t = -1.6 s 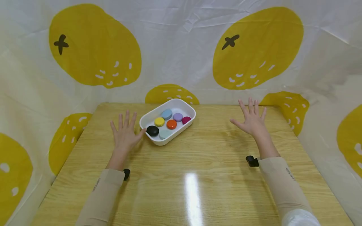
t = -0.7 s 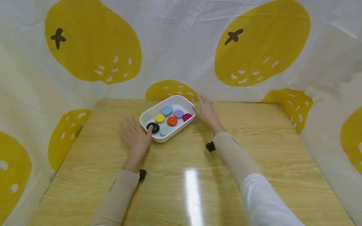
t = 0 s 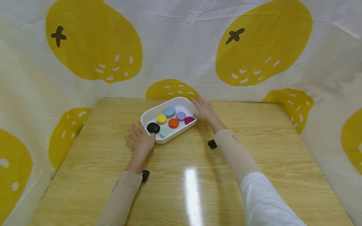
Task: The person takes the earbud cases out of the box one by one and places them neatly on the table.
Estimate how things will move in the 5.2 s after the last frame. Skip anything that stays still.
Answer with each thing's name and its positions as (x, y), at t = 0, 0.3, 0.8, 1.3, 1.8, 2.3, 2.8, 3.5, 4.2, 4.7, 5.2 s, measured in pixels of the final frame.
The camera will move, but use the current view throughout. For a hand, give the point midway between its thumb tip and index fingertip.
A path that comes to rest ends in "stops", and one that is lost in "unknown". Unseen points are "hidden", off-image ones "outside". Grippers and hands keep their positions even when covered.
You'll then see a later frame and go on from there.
white plastic box: (170, 120) (171, 124) (169, 133) (164, 144) (162, 154) stops
light blue oval earbud case: (170, 112) (174, 115) (175, 125) (173, 136) (173, 144) (172, 145) (172, 145) hidden hidden (172, 144) (199, 132)
lavender earbud case: (181, 116) (184, 121) (183, 134) (181, 147) (179, 157) stops
orange earbud case: (174, 123) (175, 127) (171, 138) (168, 150) (166, 159) stops
magenta earbud case: (189, 120) (191, 127) (188, 142) (184, 158) (183, 169) stops
mint green earbud case: (165, 132) (164, 135) (158, 144) (152, 156) (149, 165) stops
yellow earbud case: (162, 119) (164, 121) (163, 128) (161, 138) (160, 146) stops
black earbud case: (153, 128) (154, 129) (151, 133) (147, 142) (144, 150) stops
left hand: (144, 127) (143, 128) (138, 131) (133, 139) (131, 146) unknown
right hand: (192, 106) (197, 114) (196, 131) (193, 147) (191, 158) (191, 159) (173, 143) (165, 149) (165, 150) (170, 145) (196, 133)

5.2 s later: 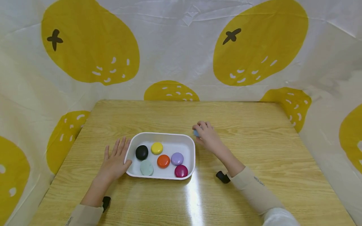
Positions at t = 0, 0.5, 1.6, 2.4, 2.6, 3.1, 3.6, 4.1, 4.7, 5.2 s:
light blue oval earbud case: (197, 133) (206, 136) hidden (209, 137) stops
lavender earbud case: (177, 159) (177, 159) (177, 159) (177, 159) (177, 159) (175, 160) (174, 160) (181, 149) (217, 133) (223, 137)
right hand: (194, 134) (203, 137) (196, 134) (170, 156) (170, 159) (171, 162) (171, 161) (177, 150) (214, 132) (221, 136)

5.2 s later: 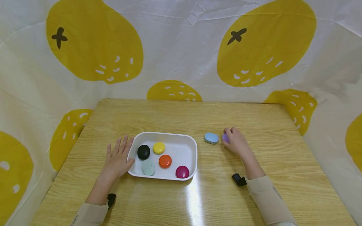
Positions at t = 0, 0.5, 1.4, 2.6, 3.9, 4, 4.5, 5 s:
orange earbud case: (165, 161) (165, 161) (165, 161) (163, 163) (207, 133) (213, 131) (238, 133) (239, 139)
right hand: (224, 137) (224, 139) (189, 138) (160, 165) (204, 134) (210, 132) (236, 133) (239, 138)

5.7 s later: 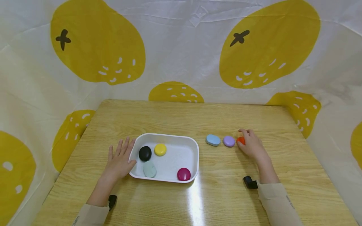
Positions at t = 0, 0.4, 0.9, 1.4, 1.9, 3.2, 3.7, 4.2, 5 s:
magenta earbud case: (184, 175) (184, 175) (184, 175) (182, 175) (181, 173) (179, 157) (206, 139) (246, 134) (257, 142)
right hand: (239, 137) (216, 136) (181, 162) (174, 176) (177, 176) (176, 159) (203, 141) (243, 134) (255, 143)

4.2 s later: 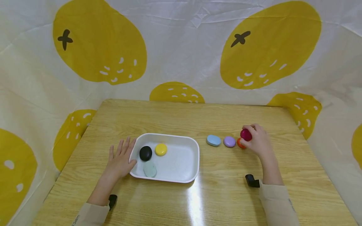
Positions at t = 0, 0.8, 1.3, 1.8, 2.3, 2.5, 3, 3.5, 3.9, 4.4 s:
magenta earbud case: (246, 134) (258, 142) stops
mint green earbud case: (150, 169) (150, 169) (150, 169) (150, 169) (150, 169) (150, 169) (150, 172) (151, 172) (152, 168) (181, 144)
right hand: (243, 135) (255, 143) (254, 142) (224, 133) (172, 155) (161, 167) (149, 178) (148, 176) (151, 174) (176, 148)

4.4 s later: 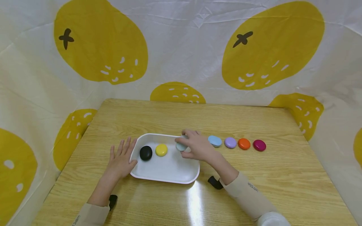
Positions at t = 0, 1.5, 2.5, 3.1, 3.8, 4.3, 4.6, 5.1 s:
mint green earbud case: (182, 144) (211, 155) (215, 155) stops
yellow earbud case: (161, 149) (161, 149) (161, 149) (161, 149) (160, 150) (160, 151) (161, 150) (188, 143)
right hand: (177, 149) (209, 154) (185, 140) (162, 151) (157, 153) (158, 153) (160, 151) (185, 144)

